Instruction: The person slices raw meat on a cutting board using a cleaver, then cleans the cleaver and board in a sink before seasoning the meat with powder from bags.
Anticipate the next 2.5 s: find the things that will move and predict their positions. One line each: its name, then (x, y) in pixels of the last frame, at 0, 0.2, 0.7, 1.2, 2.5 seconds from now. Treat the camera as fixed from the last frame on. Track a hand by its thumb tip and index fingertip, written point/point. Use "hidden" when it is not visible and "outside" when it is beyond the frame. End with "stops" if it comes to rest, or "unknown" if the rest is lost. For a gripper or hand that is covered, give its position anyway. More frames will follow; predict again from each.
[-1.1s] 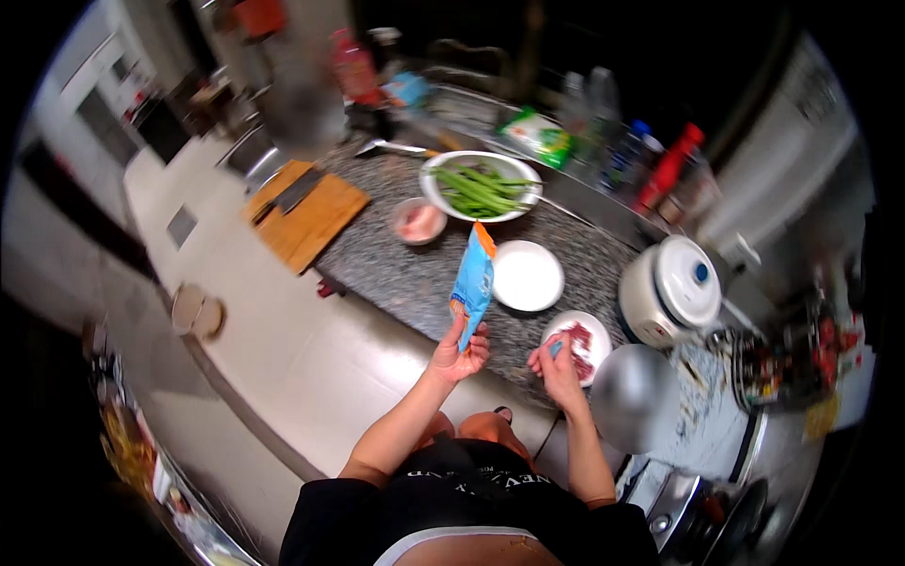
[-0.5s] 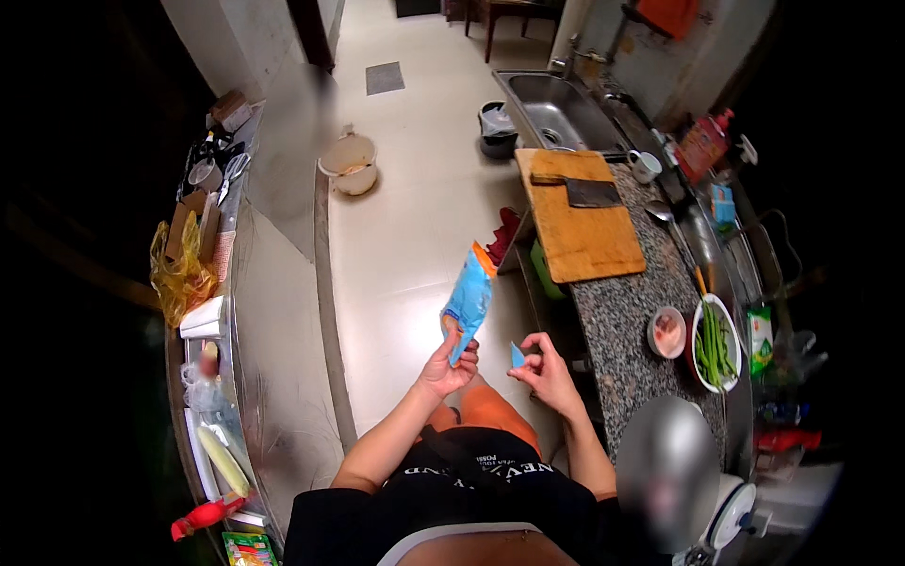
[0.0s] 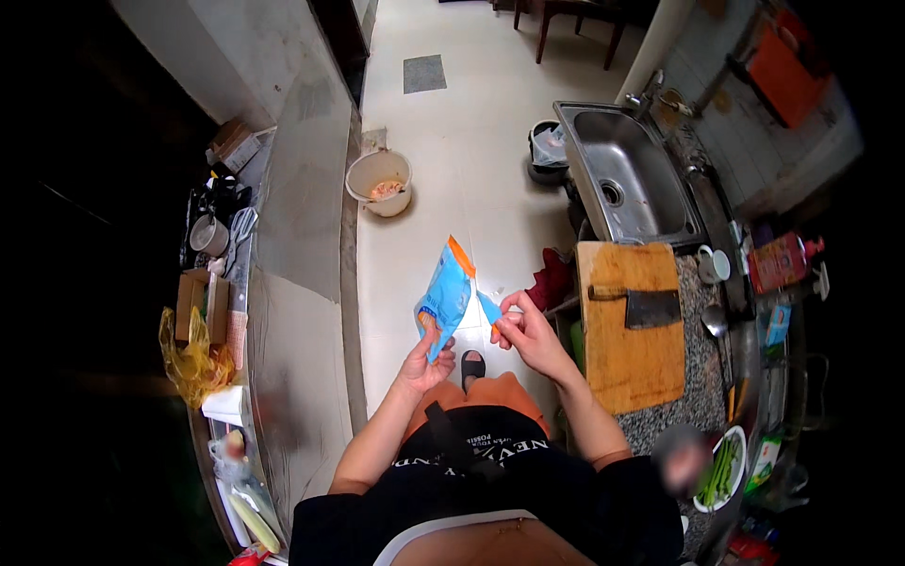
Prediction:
blue and orange seasoning bag: (447, 294) (450, 240) (470, 139) (532, 103) (547, 113)
small blue packet corner: (489, 308) (479, 244) hidden hidden hidden
left hand: (424, 325)/(446, 337) (430, 267)/(448, 273) (450, 151)/(458, 159) (418, 147)/(423, 159) (485, 131)/(484, 135)
right hand: (500, 321)/(503, 314) (487, 251)/(493, 244) (494, 121)/(497, 126) (543, 104)/(541, 105) (486, 226)/(492, 230)

